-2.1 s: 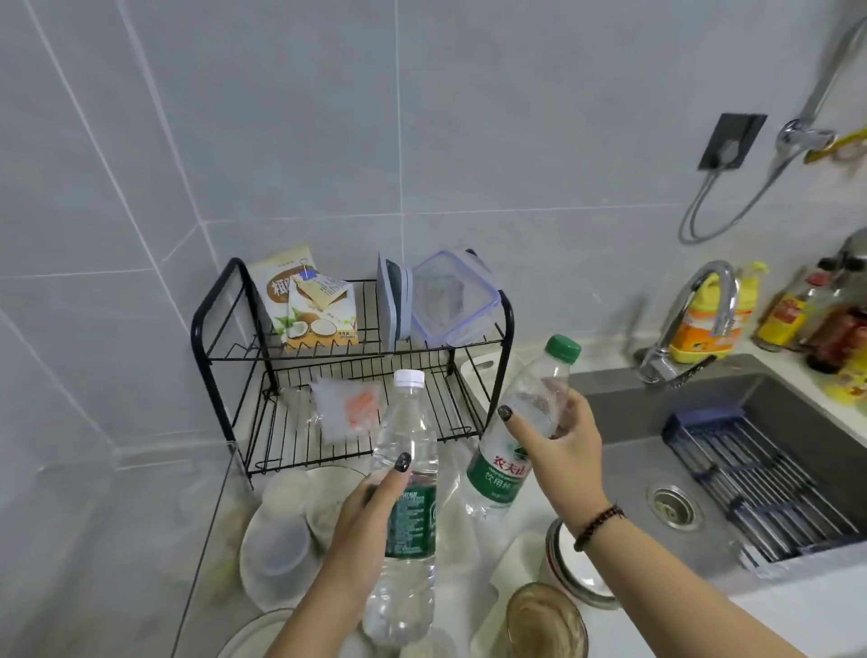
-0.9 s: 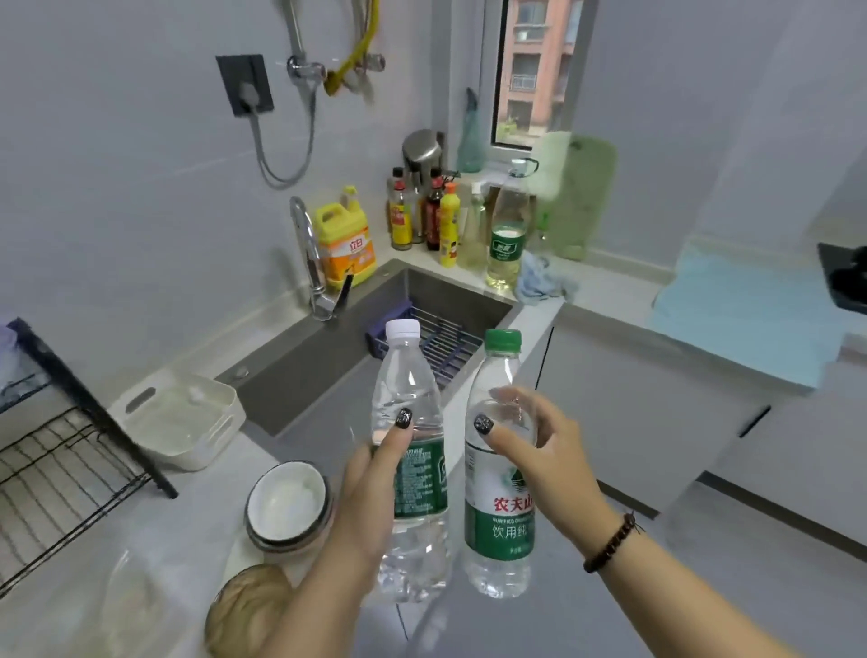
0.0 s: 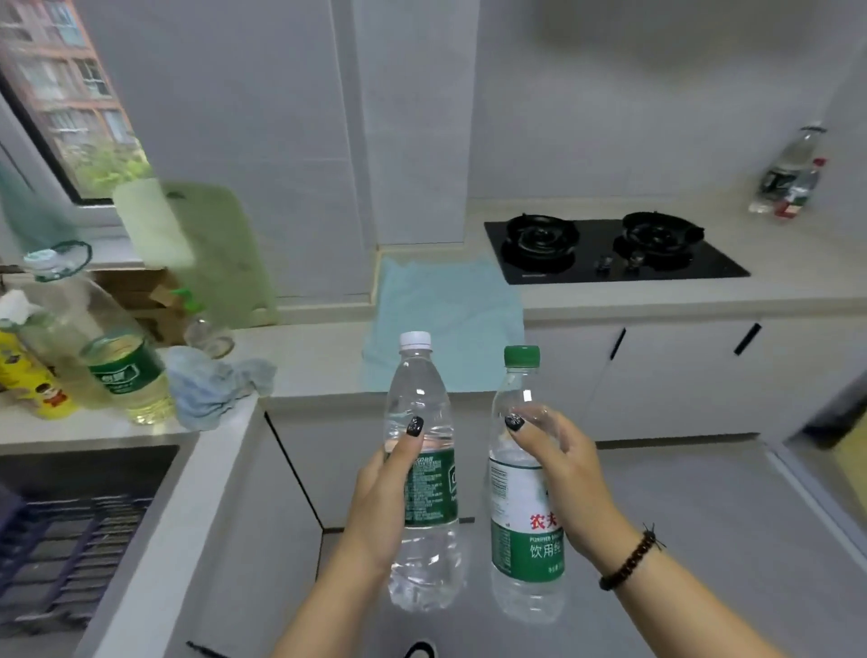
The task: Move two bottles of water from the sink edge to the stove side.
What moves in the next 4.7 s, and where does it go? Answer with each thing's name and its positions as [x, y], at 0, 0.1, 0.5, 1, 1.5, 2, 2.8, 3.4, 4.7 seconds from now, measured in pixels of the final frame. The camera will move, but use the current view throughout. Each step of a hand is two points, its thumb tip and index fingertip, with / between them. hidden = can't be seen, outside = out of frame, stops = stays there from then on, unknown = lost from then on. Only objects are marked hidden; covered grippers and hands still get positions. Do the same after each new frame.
white-capped water bottle with green label: [423, 475] [442, 416] [476, 327] [592, 295] [724, 265] [791, 244] [845, 215] [861, 215] [817, 195]
green-capped water bottle: [526, 488] [532, 427] [550, 346] [660, 306] [824, 259] outside outside outside [857, 188]
left hand: [421, 437]/[438, 449] [452, 376]/[457, 403] [480, 295]/[494, 323] [600, 267]/[605, 297] [729, 238]/[733, 265] [808, 219]/[798, 250] [865, 196]/[844, 218] outside/[849, 215] [818, 206]/[802, 204]
right hand: [512, 434]/[501, 418] [523, 382]/[519, 379] [557, 314]/[555, 319] [664, 280]/[660, 294] [816, 236]/[806, 250] outside/[861, 242] outside outside [837, 203]/[848, 195]

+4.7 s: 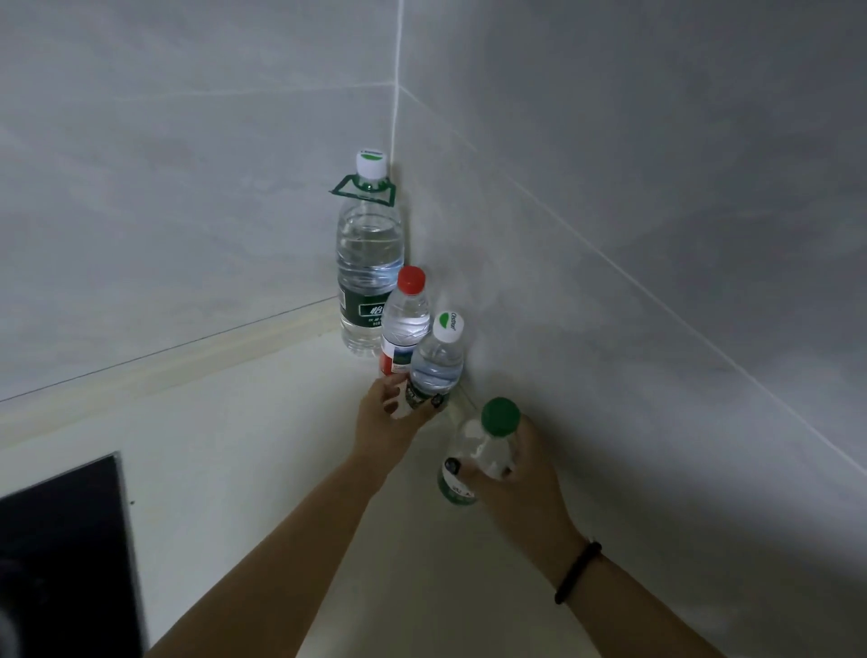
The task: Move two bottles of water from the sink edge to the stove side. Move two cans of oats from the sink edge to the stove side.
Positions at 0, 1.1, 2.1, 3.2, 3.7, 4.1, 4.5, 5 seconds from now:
green-capped water bottle: [477, 454] [451, 400] [518, 541] hidden hidden hidden hidden hidden
left hand: [436, 405]/[412, 382] [397, 410]/[431, 418] outside unknown
right hand: [449, 465]/[477, 423] [444, 421]/[448, 409] [554, 627]/[550, 595] unknown

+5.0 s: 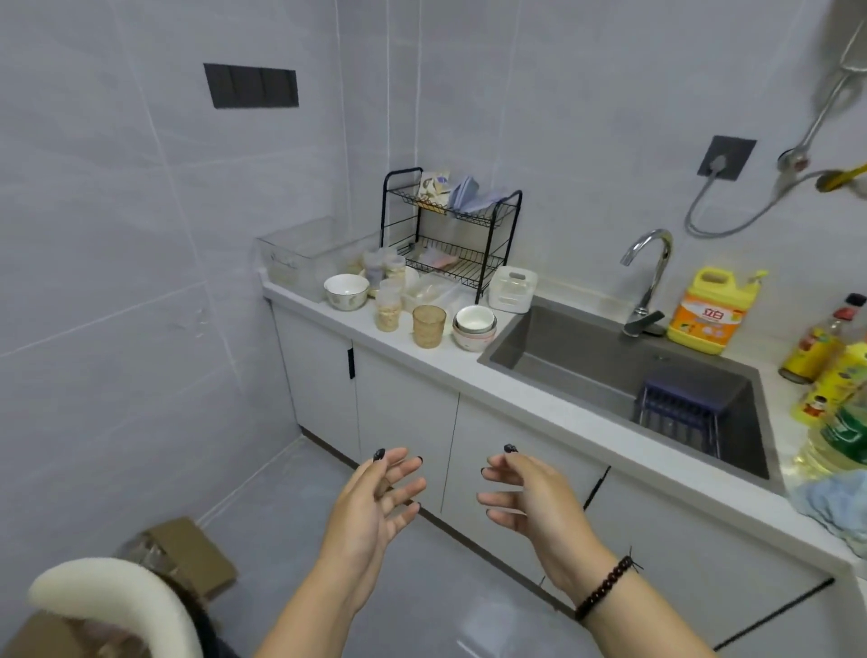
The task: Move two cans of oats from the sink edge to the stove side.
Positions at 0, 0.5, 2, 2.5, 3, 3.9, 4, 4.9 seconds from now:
clear jar of oats: hidden [355, 268] [355, 268] [353, 270] [355, 280] [335, 251] [325, 252] [302, 220]
clear jar of oats: hidden [366, 258] [366, 258] [366, 258] [366, 258] [366, 258] [366, 258] [328, 216]
left hand: [384, 457]/[408, 455] [328, 331]/[346, 334] [311, 221]/[317, 222] [305, 226]/[309, 229] [310, 228]/[315, 228] [330, 236]/[330, 230] [324, 231]/[322, 229] [294, 188]/[313, 211]
right hand: [508, 457]/[487, 465] [399, 318]/[391, 325] [353, 221]/[350, 218] [339, 248]/[351, 239] [349, 263]/[357, 254] [330, 221]/[339, 223] [338, 226]/[349, 225] [322, 193]/[337, 206]

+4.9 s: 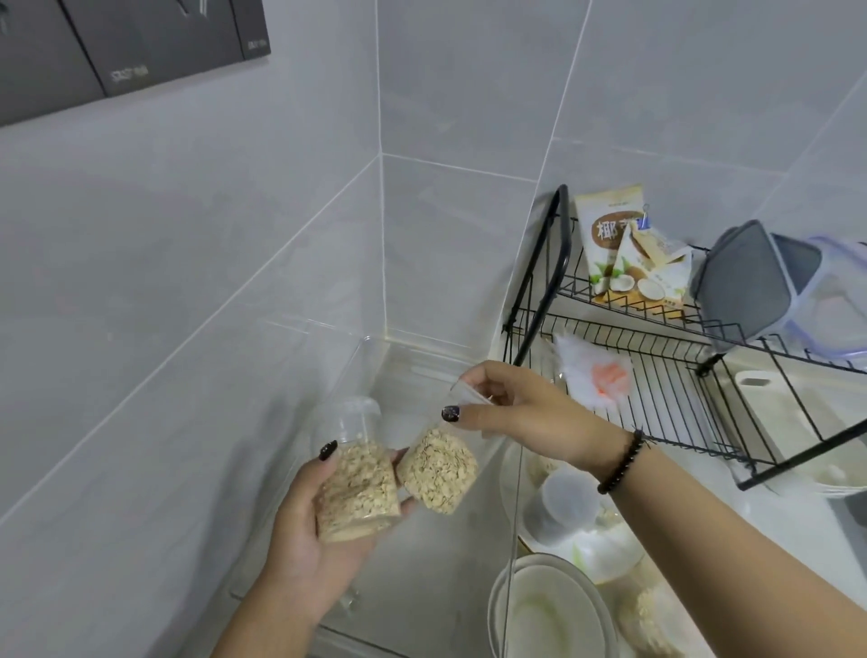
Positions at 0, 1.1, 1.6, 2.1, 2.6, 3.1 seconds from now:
clear jar of oats: [354, 471] outside hidden hidden hidden hidden
clear jar of oats: [448, 452] outside hidden hidden hidden hidden
left hand: [353, 458]/[396, 450] outside unknown
right hand: [446, 417]/[457, 399] outside unknown

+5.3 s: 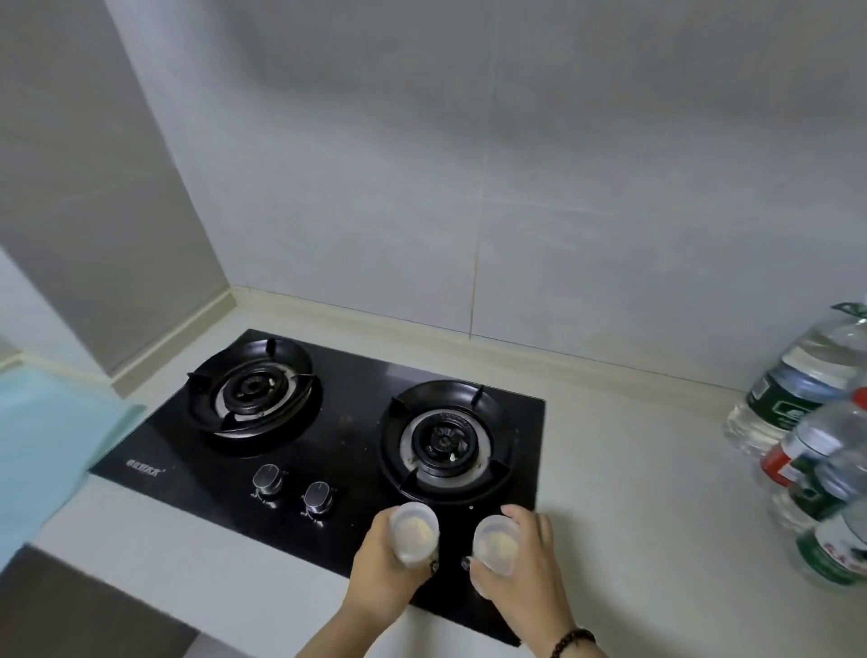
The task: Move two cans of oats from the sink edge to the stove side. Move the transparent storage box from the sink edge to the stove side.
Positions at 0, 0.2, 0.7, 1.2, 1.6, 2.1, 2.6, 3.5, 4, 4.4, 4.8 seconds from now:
clear jar of oats: [494, 554] [498, 550] [483, 533] hidden hidden hidden hidden hidden hidden hidden hidden
left hand: [442, 567]/[420, 518] [448, 565]/[401, 503] [354, 504]/[336, 477] [46, 585]/[39, 558] outside unknown
right hand: [465, 563]/[495, 511] [465, 575]/[494, 511] [439, 521]/[457, 472] [174, 547]/[158, 501] outside unknown

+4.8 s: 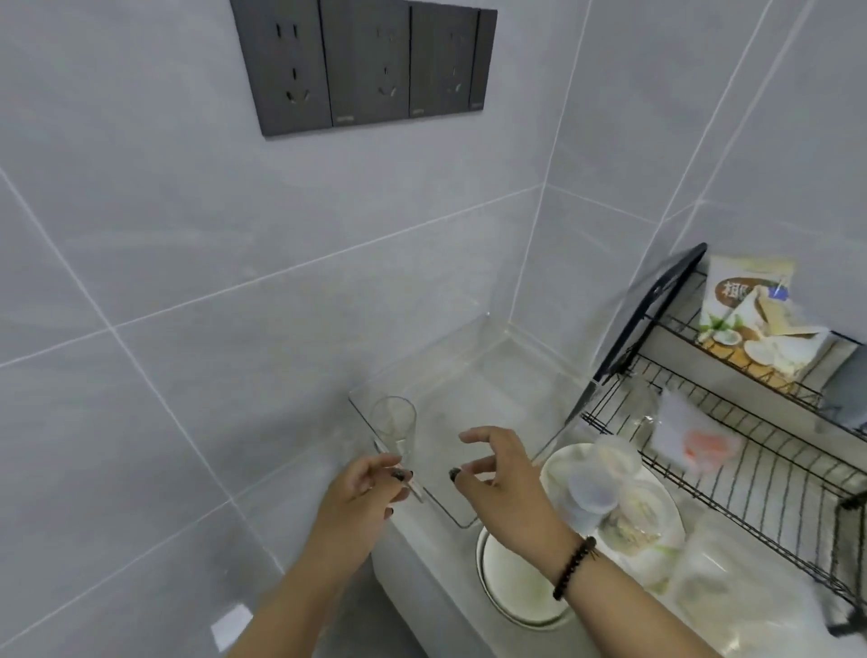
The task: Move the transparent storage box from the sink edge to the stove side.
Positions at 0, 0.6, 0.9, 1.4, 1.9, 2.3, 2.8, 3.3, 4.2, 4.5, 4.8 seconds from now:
clear drinking glass: [394, 429] [393, 427] [404, 422] [519, 399] [796, 549] outside outside outside outside stops
left hand: [393, 478]/[405, 463] [363, 425]/[371, 409] [364, 423]/[373, 404] [470, 412]/[472, 398] [703, 529]/[715, 523] [831, 623]/[831, 611] outside/[848, 648] outside/[819, 634] [478, 451]/[482, 441] [441, 438]/[448, 429] [417, 428]/[425, 420]
right hand: [454, 468]/[459, 436] [375, 438]/[405, 391] [381, 437]/[407, 397] [496, 403]/[543, 380] [780, 547]/[855, 522] outside outside outside [504, 463]/[520, 463] [507, 470]/[512, 465] [518, 477]/[512, 455]

